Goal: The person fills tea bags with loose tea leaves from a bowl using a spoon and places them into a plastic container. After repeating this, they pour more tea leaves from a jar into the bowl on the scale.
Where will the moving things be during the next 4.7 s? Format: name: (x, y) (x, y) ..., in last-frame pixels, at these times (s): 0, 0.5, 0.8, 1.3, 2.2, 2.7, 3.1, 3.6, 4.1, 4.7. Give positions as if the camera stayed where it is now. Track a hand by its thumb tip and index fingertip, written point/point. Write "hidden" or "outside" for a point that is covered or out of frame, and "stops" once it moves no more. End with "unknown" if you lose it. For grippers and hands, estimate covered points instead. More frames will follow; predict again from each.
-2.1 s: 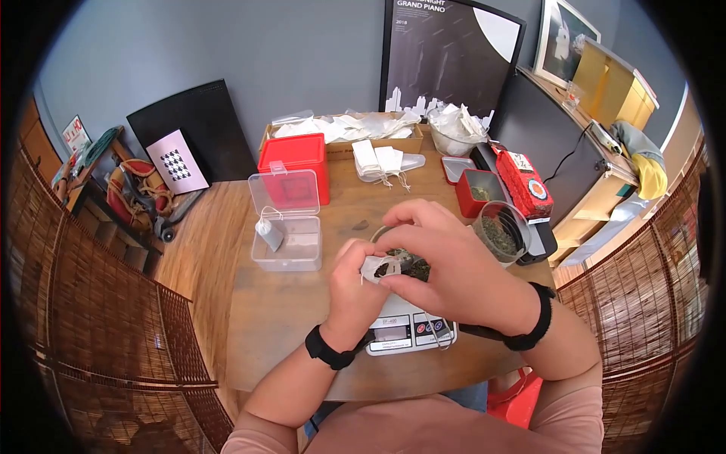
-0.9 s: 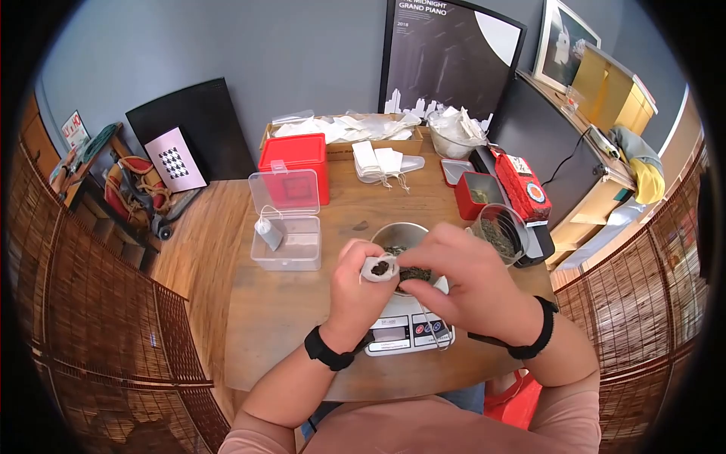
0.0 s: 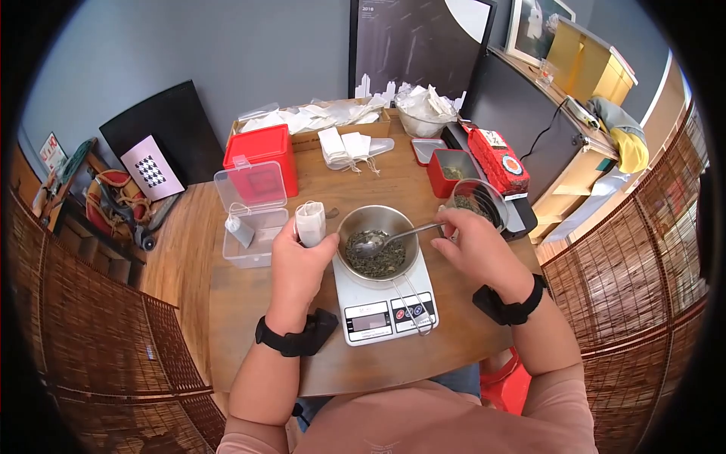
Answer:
white drawstring tea bag: (311, 225) (313, 223) (312, 223) (314, 225) (319, 227) (328, 231) (346, 237) (350, 238) (350, 240) (355, 238)
metal spoon: (400, 235) (397, 237) (402, 237) (407, 226) (408, 240) (418, 234) (429, 213) (427, 209) (426, 211) (432, 192)
left hand: (336, 236)/(326, 223) (333, 236)/(326, 218) (332, 234)/(325, 219) (334, 235)/(326, 219) (337, 237)/(331, 220) (342, 239)/(334, 223) (359, 247)/(349, 234) (363, 246)/(350, 236) (364, 241)/(349, 237) (369, 241)/(357, 231)
right hand: (440, 244)/(443, 220) (439, 231)/(434, 225) (437, 238)/(435, 224) (433, 226)/(430, 220) (426, 230)/(419, 233) (448, 224)/(442, 224) (481, 198)/(473, 200) (481, 190)/(472, 192) (473, 186)/(466, 192) (449, 171)/(446, 181)

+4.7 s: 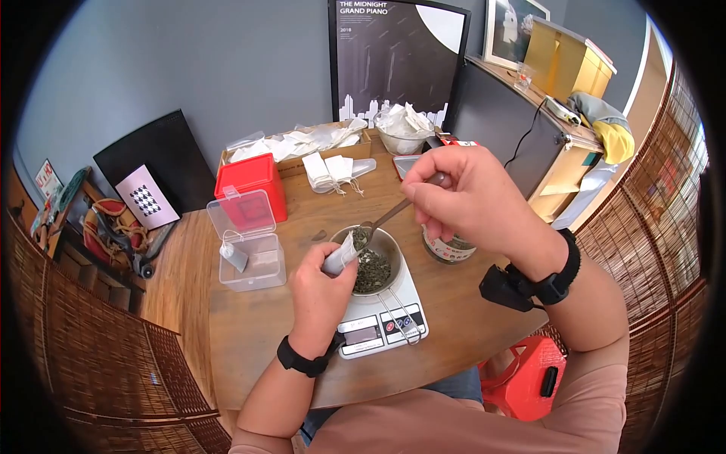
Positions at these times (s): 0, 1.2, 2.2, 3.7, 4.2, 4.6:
white drawstring tea bag: (339, 258) (327, 251) (334, 261) (322, 266) (315, 268) (314, 267)
left hand: (352, 259)/(340, 251) (344, 256)/(335, 243) (352, 262)/(337, 248) (354, 267)/(328, 238) (344, 264)/(332, 249) (345, 264)/(331, 246)
right hand: (412, 190)/(411, 199) (435, 200)/(430, 203) (358, 272)/(353, 256) (335, 259)/(337, 255) (331, 272)/(327, 262) (331, 274)/(326, 268)

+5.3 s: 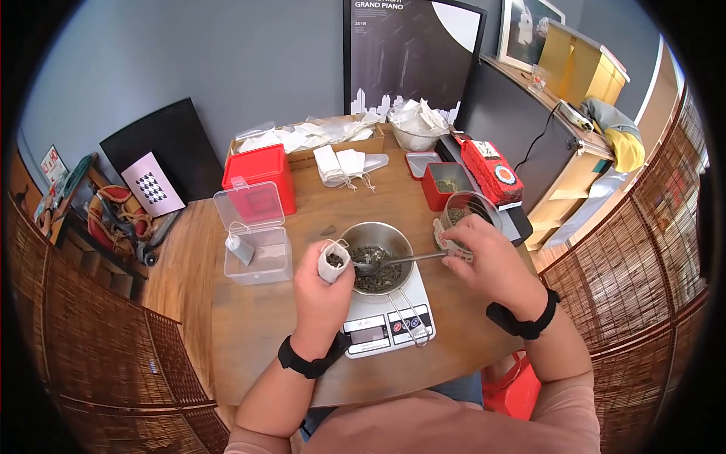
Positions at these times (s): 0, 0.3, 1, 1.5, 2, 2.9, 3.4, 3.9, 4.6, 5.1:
white drawstring tea bag: (332, 263) (330, 261) (316, 252) (323, 253) (329, 254) (335, 255) (344, 256) (346, 256) (346, 254) (321, 248)
metal spoon: (403, 260) (403, 260) (400, 240) (410, 253) (410, 247) (423, 232) (424, 224) (418, 221) (400, 239) (406, 236)
left hand: (348, 259)/(342, 253) (345, 257)/(336, 246) (332, 251)/(326, 241) (336, 252)/(331, 247) (339, 256)/(337, 247) (346, 254)/(335, 253) (354, 258)/(338, 254) (357, 258)/(341, 254) (359, 253)/(341, 252) (344, 250)/(327, 249)
right hand: (450, 260)/(451, 237) (440, 265)/(441, 242) (406, 244)/(399, 240) (417, 257)/(403, 250) (423, 239)/(411, 242) (469, 212)/(452, 217) (471, 200)/(451, 205) (452, 197)/(434, 204) (415, 247)/(405, 234) (421, 237)/(413, 230)

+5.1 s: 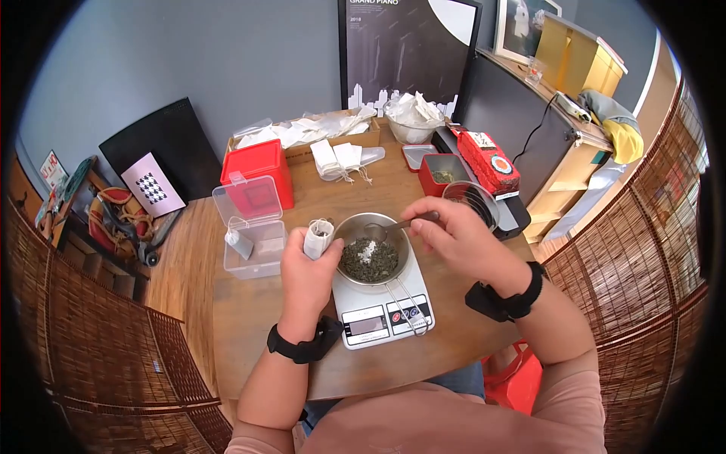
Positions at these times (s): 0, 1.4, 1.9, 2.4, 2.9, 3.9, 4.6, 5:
white drawstring tea bag: (318, 239) (330, 241) (339, 244) (341, 243) (342, 243) (323, 247) (345, 259) (343, 258)
metal spoon: (400, 225) (414, 219) (408, 209) (400, 205) (393, 208) (404, 234) hidden hidden
left hand: (340, 241)/(324, 241) (343, 245)/(332, 242) (351, 242)/(335, 243) (355, 243)/(338, 243) (354, 243)/(337, 244) (342, 243)/(328, 243) (362, 258)/(349, 244) (367, 256)/(347, 242)
right hand: (415, 226)/(407, 219) (458, 200)/(443, 204) (457, 184)/(440, 190) (428, 185)/(416, 189) (408, 200)/(405, 199) (422, 230)/(412, 226) (368, 256)/(383, 250) (361, 241)/(368, 238)

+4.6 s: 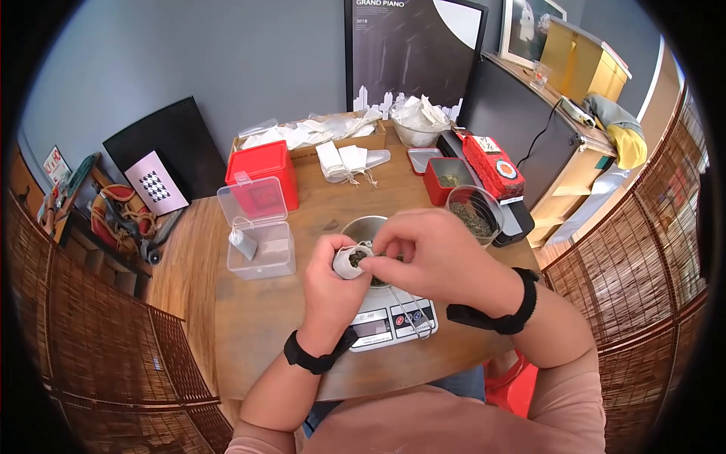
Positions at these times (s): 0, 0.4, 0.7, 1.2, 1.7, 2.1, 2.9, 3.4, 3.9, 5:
white drawstring tea bag: (351, 262) (349, 261) (348, 260) (339, 261) (340, 260) (339, 263) (353, 257) (321, 236) (321, 236) (331, 238)
metal spoon: hidden hidden hidden hidden hidden hidden (403, 255) (406, 254) (392, 237) (409, 235)
left hand: (368, 261)/(354, 247) (372, 259)/(353, 244) (373, 258)/(354, 242) (366, 258)/(350, 249) (374, 260)/(358, 244) (369, 264)/(357, 248) (374, 265)/(361, 238) (346, 249)/(335, 232) (345, 246)/(334, 232) (348, 248)/(339, 228)
right hand: (374, 260)/(389, 254) (367, 244)/(374, 242) (362, 242)/(369, 239) (357, 273)/(346, 256) (367, 262)/(352, 258) (360, 280)/(348, 265) (420, 255)/(413, 229) (442, 264)/(443, 241) (401, 239)/(395, 234) (423, 237)/(415, 232)

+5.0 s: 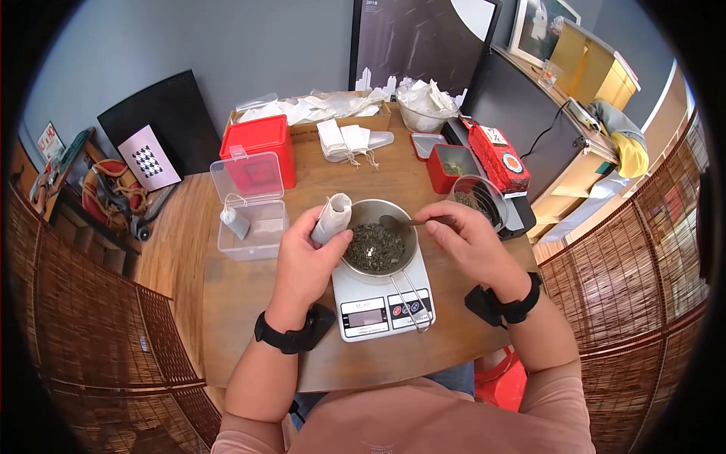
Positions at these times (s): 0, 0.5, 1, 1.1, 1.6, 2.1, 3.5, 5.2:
white drawstring tea bag: (331, 220) (328, 217) (334, 221) (341, 225) (348, 230) (349, 232) (339, 225) (329, 215)
metal spoon: (415, 222) (408, 239) (428, 221) (434, 214) (438, 190) (433, 195) (445, 170) (408, 235)
left hand: (349, 231)/(341, 210) (347, 230)/(340, 213) (351, 235)/(342, 220) (355, 239)/(347, 224) (363, 244)/(350, 224) (364, 244)/(349, 227) (354, 234)/(341, 219) (340, 227)/(331, 206)
right hand: (430, 225)/(421, 220) (426, 229)/(413, 232) (465, 208)/(450, 210) (474, 199)/(458, 201) (490, 169)/(470, 172) (478, 170)/(459, 177) (471, 165)/(452, 163) (432, 222)/(418, 226)

